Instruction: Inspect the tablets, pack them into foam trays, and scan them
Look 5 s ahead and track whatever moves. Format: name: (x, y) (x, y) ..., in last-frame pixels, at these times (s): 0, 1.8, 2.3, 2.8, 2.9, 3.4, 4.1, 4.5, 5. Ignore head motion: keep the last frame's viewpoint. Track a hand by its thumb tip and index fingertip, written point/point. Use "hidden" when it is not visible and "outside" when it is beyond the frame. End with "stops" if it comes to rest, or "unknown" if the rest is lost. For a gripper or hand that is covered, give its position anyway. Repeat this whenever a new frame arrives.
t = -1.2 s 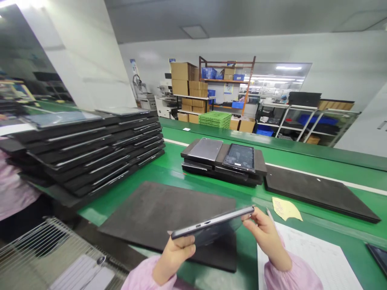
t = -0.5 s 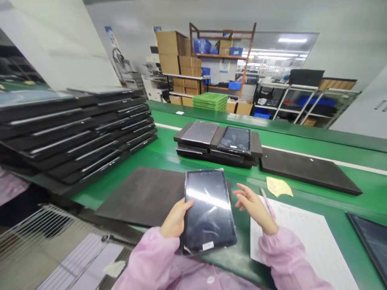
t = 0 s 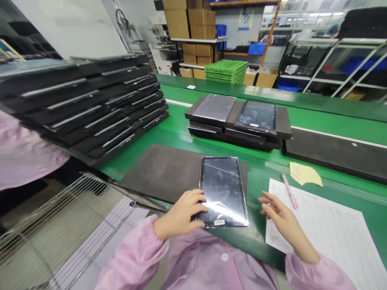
black tablet in clear sleeve: (223, 191) hidden (224, 195) (221, 192) (220, 189) (221, 195) (216, 185) (225, 200) (233, 196)

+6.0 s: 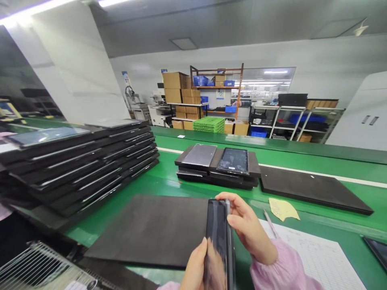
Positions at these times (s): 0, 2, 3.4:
black tablet in clear sleeve: (220, 244) (198, 221) (215, 230)
left hand: (210, 236)/(219, 240) (183, 220)/(177, 217) (186, 214)/(184, 223)
right hand: (225, 217)/(219, 199) (231, 206)/(230, 203) (240, 223)/(238, 213)

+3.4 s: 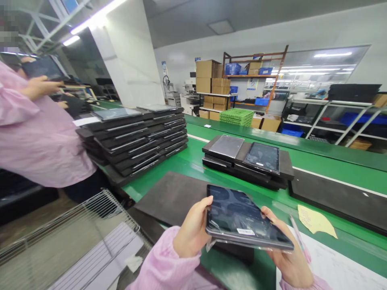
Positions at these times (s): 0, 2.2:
black tablet in clear sleeve: (242, 219) (225, 217)
left hand: (216, 197)/(214, 205) (221, 230)/(226, 225)
right hand: (269, 221)/(266, 211) (254, 199)/(249, 195)

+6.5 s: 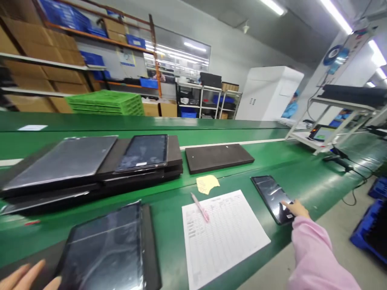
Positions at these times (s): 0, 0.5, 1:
black tablet in clear sleeve: (103, 254) (119, 261) (135, 240)

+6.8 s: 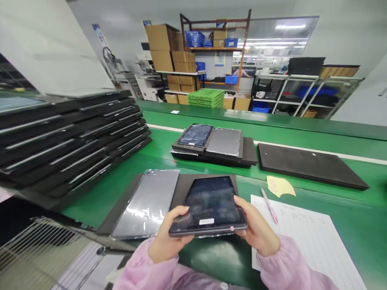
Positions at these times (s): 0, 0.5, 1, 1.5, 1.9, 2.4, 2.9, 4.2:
sleeved black tablet with round sticker: (209, 205) (213, 207) (221, 215) (221, 225) (222, 226) (220, 229) (215, 227) (211, 230)
right hand: (232, 198)/(230, 210) (248, 192)/(238, 209) (244, 222)/(237, 219) (241, 233)/(231, 229) (244, 212)/(248, 232) (244, 217)/(229, 219) (231, 217)/(218, 223) (224, 214)/(212, 216)

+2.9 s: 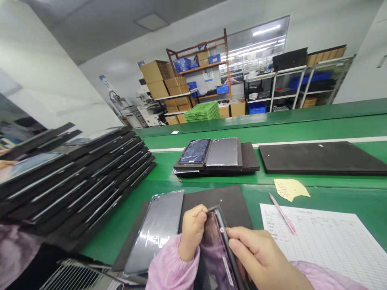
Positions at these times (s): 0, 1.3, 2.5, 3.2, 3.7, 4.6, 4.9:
sleeved black tablet with round sticker: (216, 251) (214, 255) (211, 255) (205, 254) (219, 228) (220, 224) (216, 235)
left hand: (204, 210)/(203, 223) (201, 206)/(202, 219) (199, 196)/(200, 210) (205, 189)/(200, 203) (235, 185)/(220, 195) (234, 184)/(220, 195) (231, 185)/(218, 197)
right hand: (227, 239)/(216, 248) (220, 237)/(209, 240) (212, 215)/(211, 227) (212, 221)/(214, 228) (228, 217)/(235, 224) (229, 215)/(235, 222) (230, 217)/(236, 231)

